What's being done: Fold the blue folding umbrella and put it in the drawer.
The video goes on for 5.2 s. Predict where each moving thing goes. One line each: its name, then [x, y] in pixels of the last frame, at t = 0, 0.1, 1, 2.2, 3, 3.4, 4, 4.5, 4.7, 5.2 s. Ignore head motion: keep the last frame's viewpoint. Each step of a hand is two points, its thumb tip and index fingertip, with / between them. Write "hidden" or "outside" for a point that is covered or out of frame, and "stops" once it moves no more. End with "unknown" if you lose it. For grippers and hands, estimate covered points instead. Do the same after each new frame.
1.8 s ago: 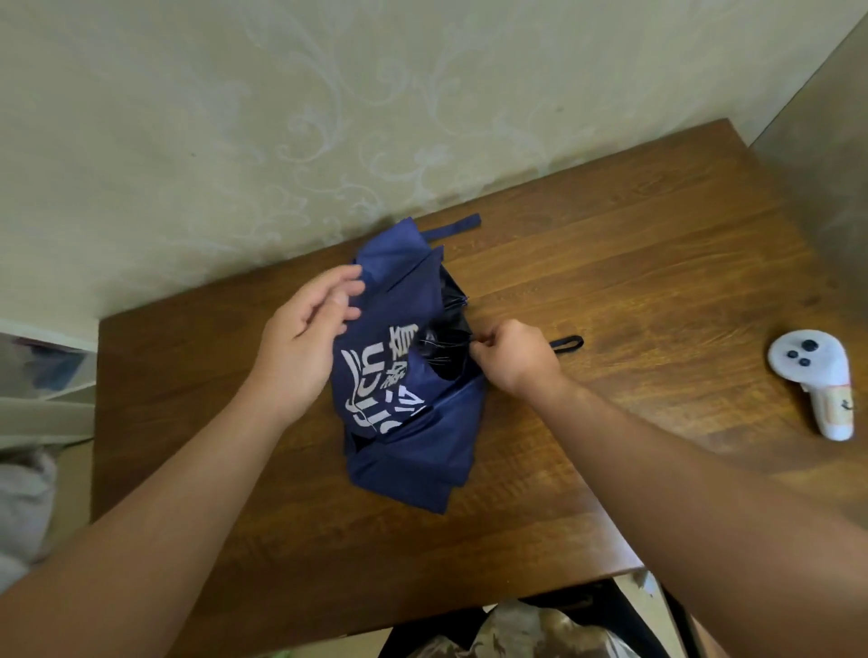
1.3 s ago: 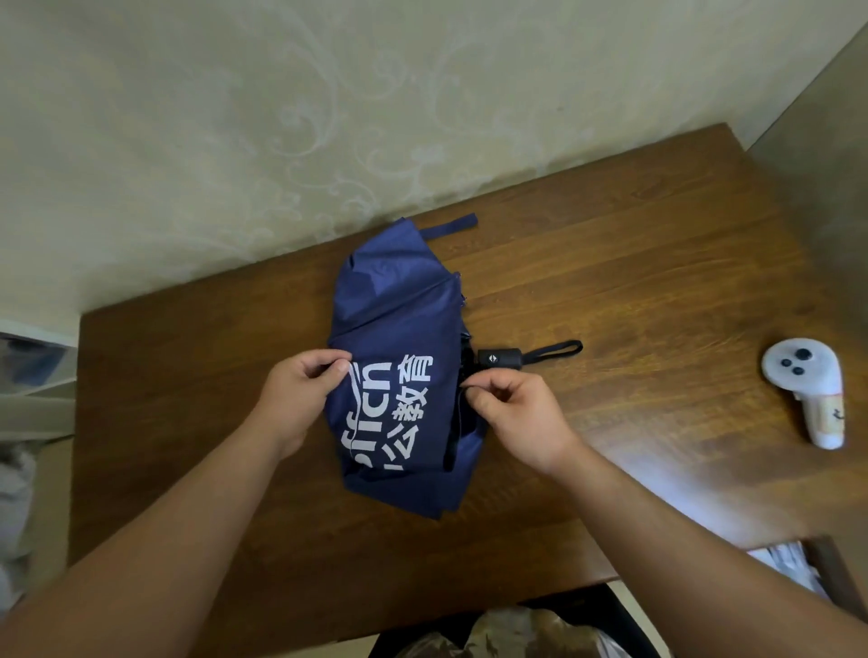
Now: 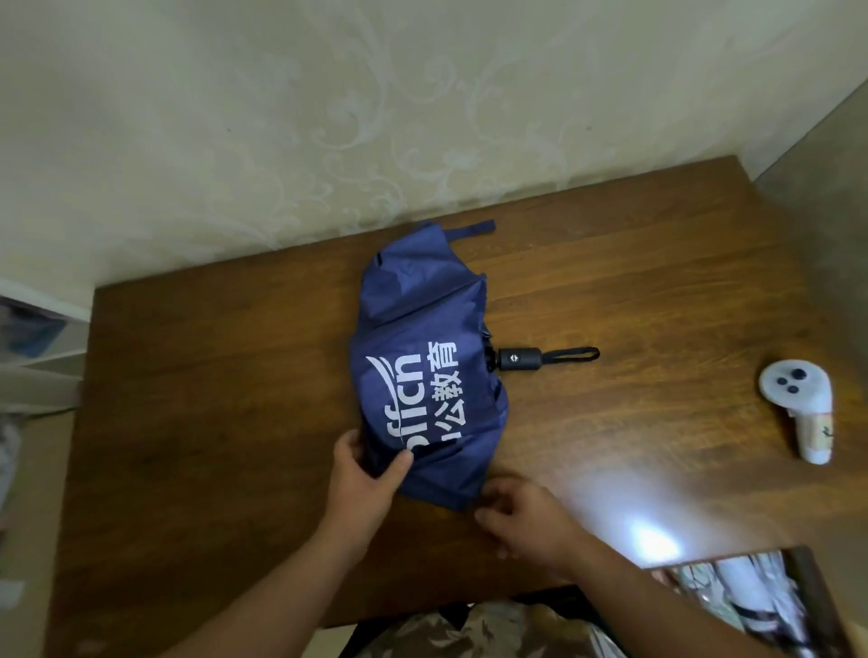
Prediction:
blue folding umbrella: [429, 364] [430, 365] [437, 349] [433, 297] [423, 312] [423, 311] [421, 318] [420, 339] [419, 353] [429, 370]
left hand: [404, 450]/[367, 435] [413, 472]/[391, 459] [387, 320]/[379, 292] [389, 316]/[376, 304] [358, 336]/[365, 323] [362, 356]/[363, 330] [361, 374]/[364, 367] [365, 418]/[369, 409] [375, 455]/[380, 446] [406, 423]/[432, 388]
right hand: [478, 514]/[478, 495] [460, 505]/[468, 491] [467, 484]/[450, 432] [474, 296]/[468, 310] [466, 356]/[479, 329] [461, 341]/[473, 331] [447, 407]/[468, 354] [454, 443]/[453, 438] [459, 470]/[461, 468] [485, 529]/[476, 519]

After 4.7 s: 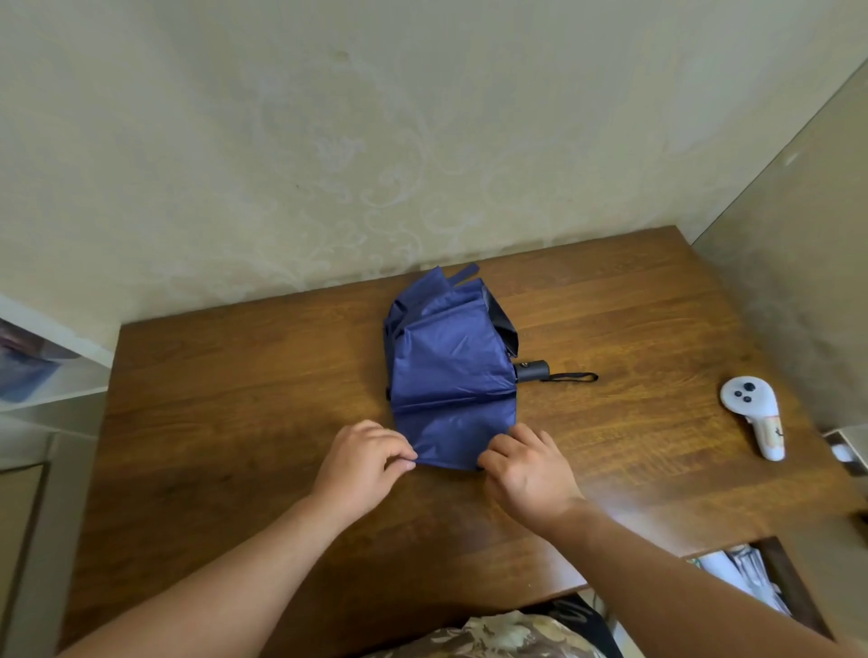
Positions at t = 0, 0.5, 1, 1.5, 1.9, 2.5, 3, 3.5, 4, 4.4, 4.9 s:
blue folding umbrella: [452, 369] [454, 389] [454, 382] [454, 387] [455, 385] [451, 386] [447, 386] [446, 390] [448, 392] [448, 393] [453, 388]
left hand: [416, 460]/[419, 452] [436, 436]/[457, 405] [448, 460]/[449, 405] [406, 439]/[387, 395] [411, 408]/[408, 387] [405, 383]/[406, 351] [391, 390]/[398, 366] [393, 382]/[403, 377] [406, 420]/[415, 400] [396, 404]/[403, 399] [404, 482]/[422, 460]
right hand: [490, 473]/[491, 471] [512, 534]/[504, 523] [481, 480]/[479, 416] [478, 480]/[482, 412] [491, 428]/[514, 393] [479, 399]/[480, 370] [482, 389]/[482, 391] [482, 406]/[484, 409] [491, 407]/[491, 407] [484, 439]/[484, 418] [489, 494]/[483, 489]

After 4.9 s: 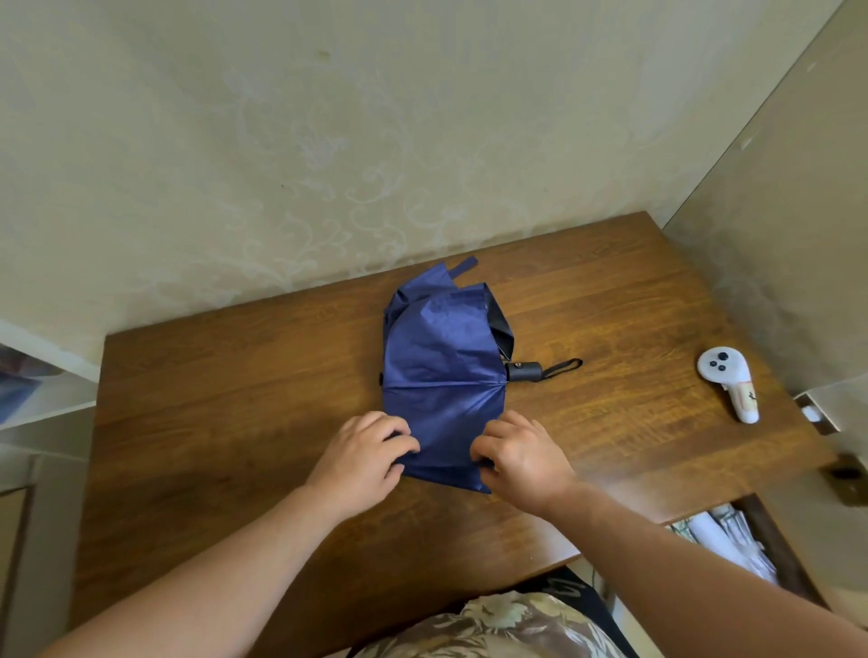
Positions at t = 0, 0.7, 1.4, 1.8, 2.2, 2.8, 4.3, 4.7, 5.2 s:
left hand: [405, 468]/[420, 446] [439, 446]/[453, 402] [378, 370]/[372, 348] [413, 352]/[401, 315] [411, 371]/[399, 326] [390, 365]/[390, 349] [401, 339]/[373, 319] [421, 338]/[412, 304] [424, 386]/[440, 349]
right hand: [487, 473]/[481, 468] [471, 470]/[466, 409] [516, 441]/[503, 401] [505, 366]/[510, 321] [483, 346]/[481, 322] [504, 358]/[501, 341] [511, 384]/[506, 376] [511, 383]/[515, 377] [505, 367]/[506, 364]

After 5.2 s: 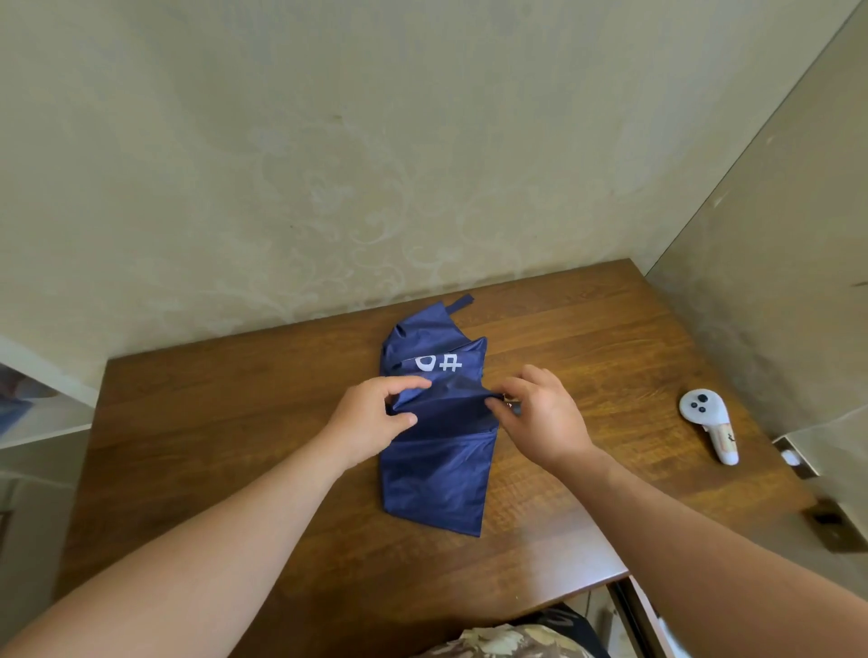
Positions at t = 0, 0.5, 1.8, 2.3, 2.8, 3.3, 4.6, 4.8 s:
left hand: [415, 418]/[432, 382] [427, 432]/[427, 405] [406, 495]/[399, 503] [417, 463]/[421, 428] [399, 476]/[422, 431] [373, 484]/[376, 464] [385, 367]/[391, 385] [390, 371]/[379, 374]
right hand: [493, 402]/[494, 398] [508, 444]/[512, 439] [454, 483]/[436, 435] [459, 468]/[440, 416] [505, 475]/[474, 434] [500, 534]/[479, 497] [489, 366]/[493, 373] [475, 368]/[483, 360]

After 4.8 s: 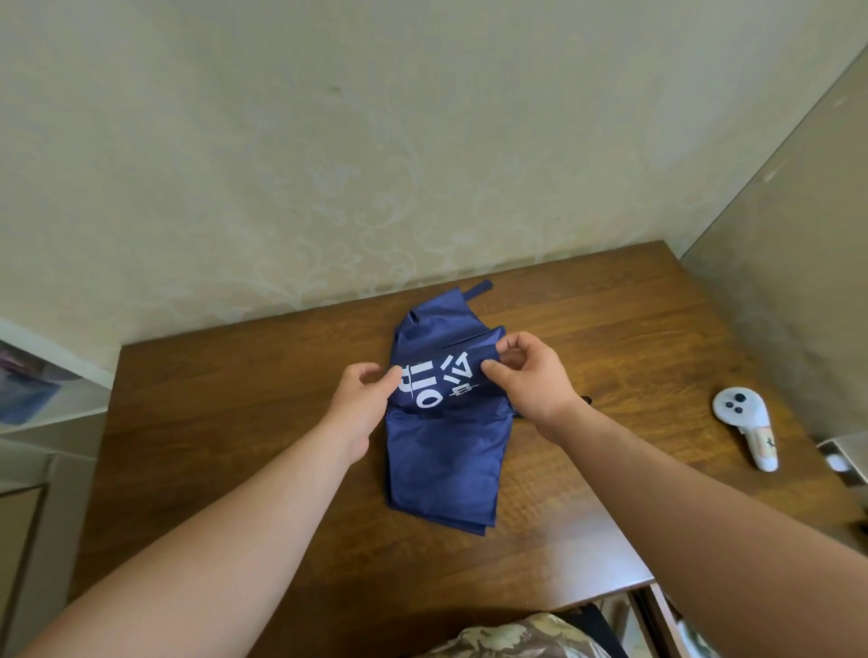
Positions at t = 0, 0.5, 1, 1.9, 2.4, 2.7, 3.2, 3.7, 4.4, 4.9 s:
left hand: [397, 366]/[386, 368] [405, 428]/[390, 354] [400, 423]/[384, 360] [391, 361]/[387, 334] [407, 388]/[391, 342] [399, 389]/[395, 356] [398, 419]/[399, 405] [396, 428]/[397, 422] [382, 504]/[413, 485] [399, 491]/[433, 460]
right hand: [485, 365]/[495, 357] [476, 366]/[492, 330] [492, 366]/[494, 353] [495, 378]/[496, 335] [481, 376]/[492, 339] [490, 380]/[497, 355] [498, 404]/[497, 405] [463, 476]/[470, 408] [508, 515]/[495, 499] [469, 502]/[457, 477]

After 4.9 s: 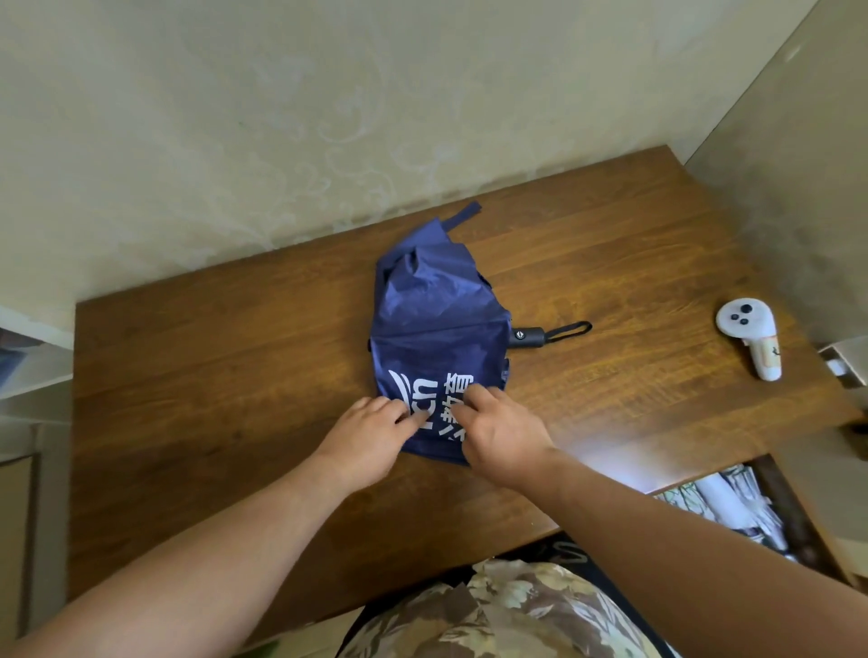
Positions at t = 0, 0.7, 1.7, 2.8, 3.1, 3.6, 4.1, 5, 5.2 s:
left hand: [398, 430]/[431, 397] [435, 427]/[435, 374] [411, 486]/[421, 431] [397, 333]/[383, 290] [405, 347]/[384, 304] [388, 325]/[375, 301] [390, 338]/[389, 290] [390, 331]/[392, 296] [386, 335]/[386, 297]
right hand: [471, 435]/[457, 412] [496, 444]/[477, 397] [491, 436]/[494, 383] [531, 306]/[520, 293] [464, 281]/[482, 221] [491, 296]/[494, 284] [499, 314]/[501, 299] stops

